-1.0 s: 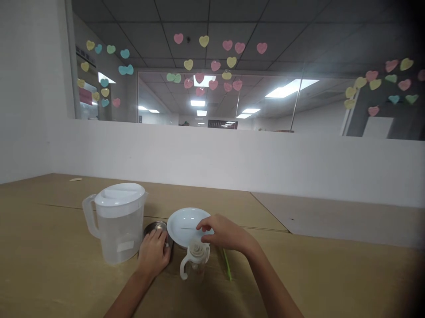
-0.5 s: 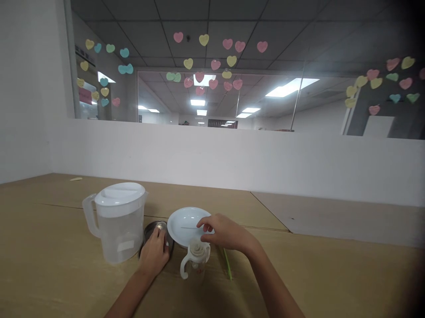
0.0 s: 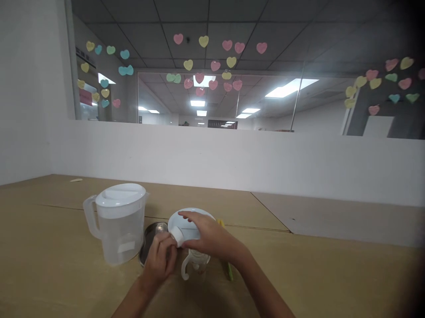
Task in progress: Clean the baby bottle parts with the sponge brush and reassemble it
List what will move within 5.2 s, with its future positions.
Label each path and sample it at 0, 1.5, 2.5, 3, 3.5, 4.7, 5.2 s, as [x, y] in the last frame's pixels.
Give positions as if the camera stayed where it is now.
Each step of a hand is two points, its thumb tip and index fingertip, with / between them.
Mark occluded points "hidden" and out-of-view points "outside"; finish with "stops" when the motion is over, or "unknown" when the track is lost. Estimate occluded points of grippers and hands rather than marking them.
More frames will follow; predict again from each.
bottle nipple with white screw ring: [176, 236] [194, 235] [200, 249] [202, 249] [202, 251] stops
left hand: [170, 244]/[175, 242] [181, 248]/[184, 232] [195, 266]/[194, 248] [198, 270]/[195, 251] [199, 270]/[195, 252] [197, 272]/[193, 245] [199, 269]/[196, 250]
right hand: [187, 243]/[179, 216] [196, 246]/[189, 226] [203, 264]/[206, 245] [207, 263]/[206, 247] [208, 263]/[207, 248] [202, 288]/[194, 277] [210, 272]/[207, 258]

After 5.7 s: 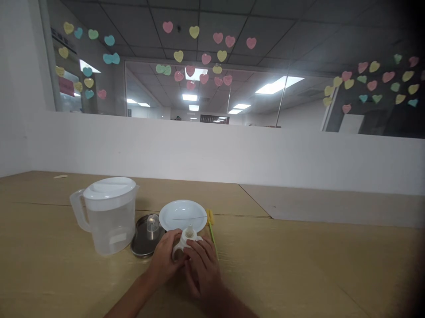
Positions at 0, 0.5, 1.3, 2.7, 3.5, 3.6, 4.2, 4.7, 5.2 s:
right hand: [192, 263]/[184, 251] [191, 272]/[178, 263] [198, 245]/[196, 237] [185, 278]/[173, 267] [192, 266]/[182, 259] [192, 269]/[180, 260] [196, 260]/[187, 254] [191, 246]/[196, 231] [191, 246]/[198, 229]

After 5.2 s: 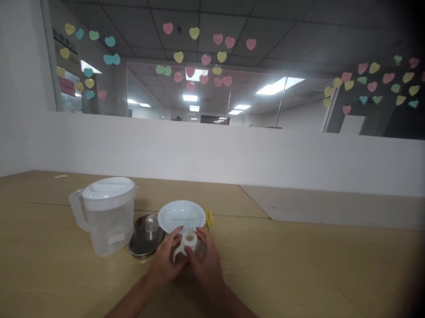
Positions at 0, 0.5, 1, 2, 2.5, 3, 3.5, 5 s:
clear baby bottle with white handles: [187, 252] [187, 254] [186, 254] [188, 254] [188, 254] [187, 254] [187, 254] [181, 259]
bottle nipple with white screw ring: [190, 238] [190, 238] [190, 239] [189, 241] [190, 243] [189, 242] [189, 244] [181, 245]
clear plastic bottle cap: [151, 224] [153, 223] [150, 224] [189, 236] [189, 237] [189, 237] [189, 238] [180, 231]
left hand: [187, 256]/[182, 227] [159, 228]/[154, 213] [151, 226]/[150, 221] [183, 252]/[188, 237] [182, 255]/[187, 239] [182, 256]/[187, 239] [181, 256]/[188, 239] [167, 231]/[162, 217]
right hand: [189, 246]/[196, 230] [188, 247]/[194, 234] [189, 249]/[194, 234] [190, 254]/[196, 231] [190, 253]/[194, 236] [189, 253]/[193, 237] [189, 255]/[190, 237] [175, 264]/[184, 237]

